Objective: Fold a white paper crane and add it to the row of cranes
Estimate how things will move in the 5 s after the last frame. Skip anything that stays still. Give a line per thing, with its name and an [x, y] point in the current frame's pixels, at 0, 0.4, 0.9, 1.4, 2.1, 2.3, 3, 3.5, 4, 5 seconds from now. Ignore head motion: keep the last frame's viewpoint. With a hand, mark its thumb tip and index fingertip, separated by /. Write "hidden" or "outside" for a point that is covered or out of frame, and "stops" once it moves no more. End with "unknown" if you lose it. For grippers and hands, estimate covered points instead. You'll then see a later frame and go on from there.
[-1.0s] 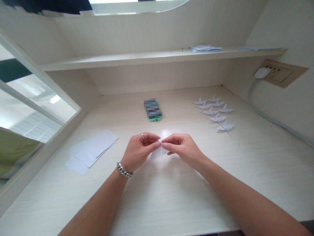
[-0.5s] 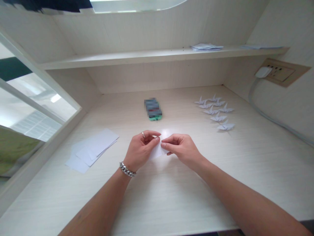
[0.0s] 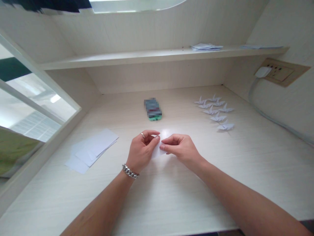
folded white origami paper: [158, 149] [158, 148] [160, 149] [160, 149] [160, 148] [159, 150] [160, 149] [160, 143] [161, 143] [164, 151]
left hand: [162, 138]/[160, 135] [161, 137]/[160, 135] [163, 142]/[161, 137] [164, 142]/[160, 137] [164, 142]/[160, 137] [163, 141]/[161, 137] [164, 141]/[160, 136] [160, 140]/[161, 136] [159, 140]/[161, 139] [164, 143]/[164, 145]
right hand: [160, 147]/[162, 145] [161, 148]/[164, 143] [161, 145]/[162, 144] [163, 145]/[163, 143] [163, 144]/[161, 143] [162, 146]/[161, 144] [163, 144]/[164, 143] [167, 143]/[164, 141] [167, 142]/[164, 142] [163, 144]/[163, 146]

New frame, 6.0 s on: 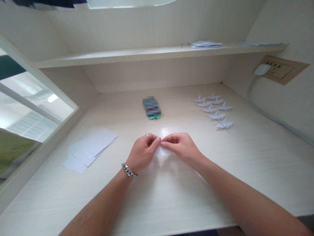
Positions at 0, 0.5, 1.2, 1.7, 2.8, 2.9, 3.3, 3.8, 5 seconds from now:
folded white origami paper: [162, 150] [162, 147] [166, 149] [161, 142] [158, 138] [158, 138] [158, 140] [158, 140] [159, 145]
left hand: [162, 139]/[161, 146] [165, 142]/[163, 140] [167, 149]/[165, 140] [165, 141]/[160, 137] [162, 139]/[159, 137] [162, 139]/[159, 138] [162, 139]/[159, 137] [164, 140]/[161, 138] [165, 139]/[162, 145]
right hand: [161, 143]/[160, 145] [163, 141]/[161, 142] [163, 140]/[162, 143] [162, 141]/[162, 146] [167, 134]/[166, 138] [166, 135]/[165, 139] [165, 139]/[165, 141] [163, 139]/[165, 145] [163, 141]/[166, 149]

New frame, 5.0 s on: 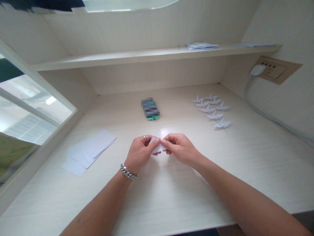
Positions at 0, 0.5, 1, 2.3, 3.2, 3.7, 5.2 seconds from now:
folded white origami paper: [158, 146] [151, 138] [155, 142] [159, 147] [155, 142] stops
left hand: [163, 139]/[161, 146] [151, 133]/[150, 137] [157, 136]/[156, 141] [161, 139]/[159, 144] [155, 135]/[153, 140] stops
right hand: [161, 142]/[164, 150] [165, 136]/[164, 142] [162, 141]/[164, 148] [162, 143]/[163, 147] [164, 143]/[164, 145] stops

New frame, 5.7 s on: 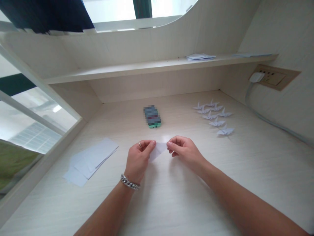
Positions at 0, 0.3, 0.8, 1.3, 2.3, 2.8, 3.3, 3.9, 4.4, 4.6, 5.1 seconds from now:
folded white origami paper: [158, 150] [165, 162] [170, 156] [170, 157] [165, 144] [164, 147] [164, 143] [164, 150] [159, 142] stops
left hand: [158, 142]/[156, 144] [165, 152]/[165, 156] [162, 154]/[163, 156] [163, 153]/[163, 157] [164, 149]/[164, 148] [160, 145]/[158, 140] [164, 148]/[163, 148] [167, 151]/[166, 152] [162, 145]/[162, 143] [161, 143]/[160, 139] [160, 143]/[158, 136]
right hand: [167, 144]/[168, 147] [167, 146]/[169, 150] [172, 142]/[175, 146] [172, 142]/[175, 146] [167, 148]/[166, 148] [172, 139]/[171, 134] [167, 147]/[165, 147] [165, 152]/[163, 152] [165, 149]/[163, 147] [164, 151]/[162, 148] [164, 148]/[163, 147]

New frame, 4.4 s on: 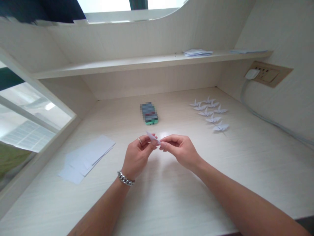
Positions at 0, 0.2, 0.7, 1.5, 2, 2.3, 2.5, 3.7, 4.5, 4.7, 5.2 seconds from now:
folded white origami paper: [154, 138] [153, 139] [153, 139] [152, 140] [156, 141] [161, 143] [162, 143] [165, 153] [166, 152] [165, 151] [157, 139]
left hand: [158, 141]/[157, 139] [156, 139]/[156, 136] [156, 139]/[154, 133] [158, 141]/[156, 134] [161, 146]/[156, 133] [164, 149]/[161, 134] [164, 151]/[161, 134] [161, 148]/[162, 142] [161, 147]/[161, 147] [162, 150]/[160, 148] [155, 140]/[152, 140]
right hand: [160, 145]/[158, 143] [159, 147]/[158, 144] [159, 144]/[159, 144] [160, 144]/[159, 144] [162, 146]/[157, 143] [166, 144]/[162, 144] [165, 144]/[161, 143] [162, 148]/[162, 145] [162, 148]/[161, 146] [161, 149]/[162, 146] [163, 142]/[160, 134]

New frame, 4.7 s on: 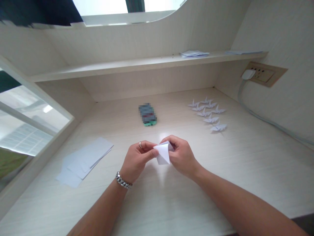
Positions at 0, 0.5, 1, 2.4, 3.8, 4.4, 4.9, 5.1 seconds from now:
folded white origami paper: [163, 153] [155, 140] [157, 144] [159, 148] [160, 151] [159, 149] [161, 144] [162, 143]
left hand: [160, 151]/[158, 149] [153, 142]/[150, 142] [158, 147]/[155, 137] [160, 148]/[158, 142] [163, 150]/[159, 142] [164, 150]/[159, 142] [163, 151]/[157, 143] [162, 150]/[156, 143]
right hand: [159, 150]/[160, 148] [161, 143]/[158, 136] [160, 144]/[157, 138] [160, 143]/[159, 141] [159, 145]/[160, 138] [160, 144]/[162, 138] [162, 142]/[164, 135] [162, 140]/[166, 134]

